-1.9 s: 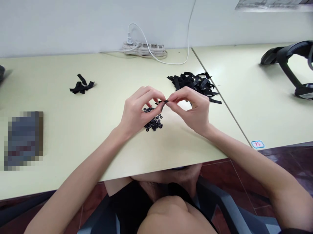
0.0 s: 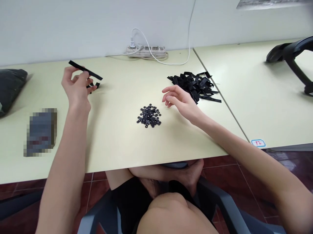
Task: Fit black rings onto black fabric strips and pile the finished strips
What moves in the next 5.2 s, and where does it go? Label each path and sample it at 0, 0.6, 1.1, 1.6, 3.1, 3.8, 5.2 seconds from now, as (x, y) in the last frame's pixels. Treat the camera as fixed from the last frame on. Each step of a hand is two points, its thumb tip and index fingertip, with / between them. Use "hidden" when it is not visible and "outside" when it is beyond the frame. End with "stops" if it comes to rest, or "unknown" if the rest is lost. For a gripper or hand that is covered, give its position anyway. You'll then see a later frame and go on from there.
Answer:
black fabric strip: (86, 70) (87, 79) (89, 82) hidden hidden hidden hidden
black fabric strip: hidden hidden hidden hidden (163, 100) (144, 88) (148, 92)
left hand: (88, 68)/(80, 71) (83, 71)/(83, 77) (100, 85)/(92, 83) (115, 81)/(107, 80) (161, 102)/(159, 96) (144, 87)/(141, 89) (151, 92)/(149, 93)
right hand: (166, 99)/(163, 94) (174, 88)/(173, 85) (186, 83)/(186, 83) (178, 92)/(172, 91) (163, 105)/(161, 96) (196, 79)/(190, 78) (159, 117)/(159, 121)

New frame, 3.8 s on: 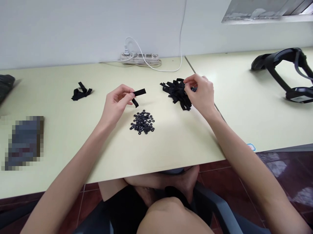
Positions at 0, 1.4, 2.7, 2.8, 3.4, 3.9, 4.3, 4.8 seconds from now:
black fabric strip: (136, 96) (140, 99) (150, 107) (151, 107) (154, 107) stops
left hand: (136, 95)/(134, 97) (143, 99)/(142, 99) (154, 106)/(150, 107) (155, 107)/(151, 107) stops
right hand: (187, 86)/(182, 85) (152, 124)/(152, 127) (153, 110)/(154, 107) (154, 109)/(155, 107) (157, 106)/(156, 110) (161, 104)/(160, 111) (160, 104)/(162, 111) (159, 106)/(157, 104)

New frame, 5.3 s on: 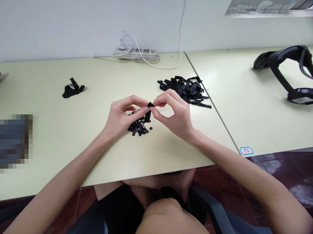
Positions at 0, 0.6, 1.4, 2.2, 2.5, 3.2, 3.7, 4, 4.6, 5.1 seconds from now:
right hand: (154, 105)/(154, 109) (156, 107)/(155, 110) (154, 106)/(152, 111) (150, 120)/(150, 121) (150, 120)/(148, 120) (149, 118)/(149, 122) (151, 108)/(153, 107) (152, 107)/(151, 108) (153, 107)/(150, 108) (149, 108)/(152, 103)

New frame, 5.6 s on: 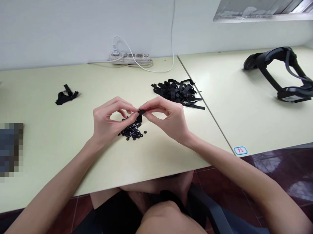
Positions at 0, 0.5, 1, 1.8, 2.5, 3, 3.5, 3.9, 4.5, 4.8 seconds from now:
black fabric strip: (140, 115) (142, 115) (141, 114) (142, 119) (141, 115) (144, 117) (147, 109) (141, 115) (142, 109) (140, 107)
left hand: (139, 112)/(139, 114) (140, 112)/(141, 110) (140, 111)/(140, 112) (140, 115)/(141, 115) (138, 110)/(139, 109) (137, 112)/(141, 114) (145, 116)/(144, 107) (143, 111)/(141, 110) (144, 112)/(141, 111) (140, 110)/(138, 110)
right hand: (145, 112)/(142, 112) (146, 112)/(143, 114) (148, 111)/(141, 113) (149, 115)/(142, 118) (149, 111)/(142, 116) (147, 113)/(142, 115) (147, 103)/(151, 105) (148, 105)/(145, 108) (145, 105)/(146, 109) (142, 107)/(145, 109)

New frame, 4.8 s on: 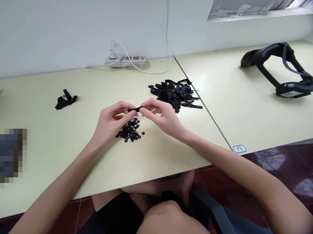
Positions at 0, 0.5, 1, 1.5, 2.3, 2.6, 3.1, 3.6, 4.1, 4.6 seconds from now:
black fabric strip: (136, 109) (136, 109) (53, 98) hidden hidden hidden hidden hidden hidden hidden
black fabric strip: hidden hidden hidden hidden (147, 111) (140, 123) (121, 102) (126, 101) (127, 106) (137, 115)
left hand: (137, 112)/(135, 112) (137, 109)/(134, 112) (59, 91)/(57, 102) (84, 92)/(91, 96) (140, 121)/(140, 110) (144, 122)/(141, 122) (126, 106)/(128, 108) (126, 108)/(132, 108) (131, 112)/(135, 110) (139, 119)/(142, 111)
right hand: (138, 109)/(141, 110) (137, 110)/(141, 110) (149, 97)/(146, 103) (164, 96)/(163, 94) (144, 106)/(147, 103) (138, 113)/(141, 111) (141, 133)/(139, 132) (137, 134)/(136, 135) (142, 113)/(143, 114) (138, 128)/(138, 115)

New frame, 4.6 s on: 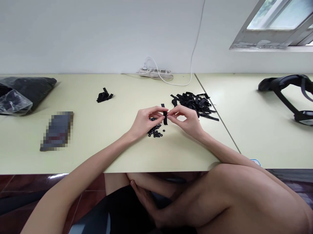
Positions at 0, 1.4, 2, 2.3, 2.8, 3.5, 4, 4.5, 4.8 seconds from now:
black fabric strip: (165, 114) (170, 115) (170, 118) (170, 120) (158, 109) (161, 112) (161, 113) (165, 119) (166, 121)
left hand: (167, 118)/(169, 112) (171, 122)/(175, 111) (169, 117)/(169, 114) (167, 118)/(168, 119) (155, 107)/(156, 107) (157, 110)/(160, 111) (158, 111)/(161, 112) (162, 115)/(164, 117) (165, 117)/(165, 118)
right hand: (164, 125)/(166, 114) (168, 114)/(171, 114) (170, 115)/(170, 116) (171, 118)/(170, 120) (170, 168)/(163, 138) (162, 132)/(160, 134) (163, 133)/(161, 134) (166, 122)/(167, 123) (170, 115)/(170, 117)

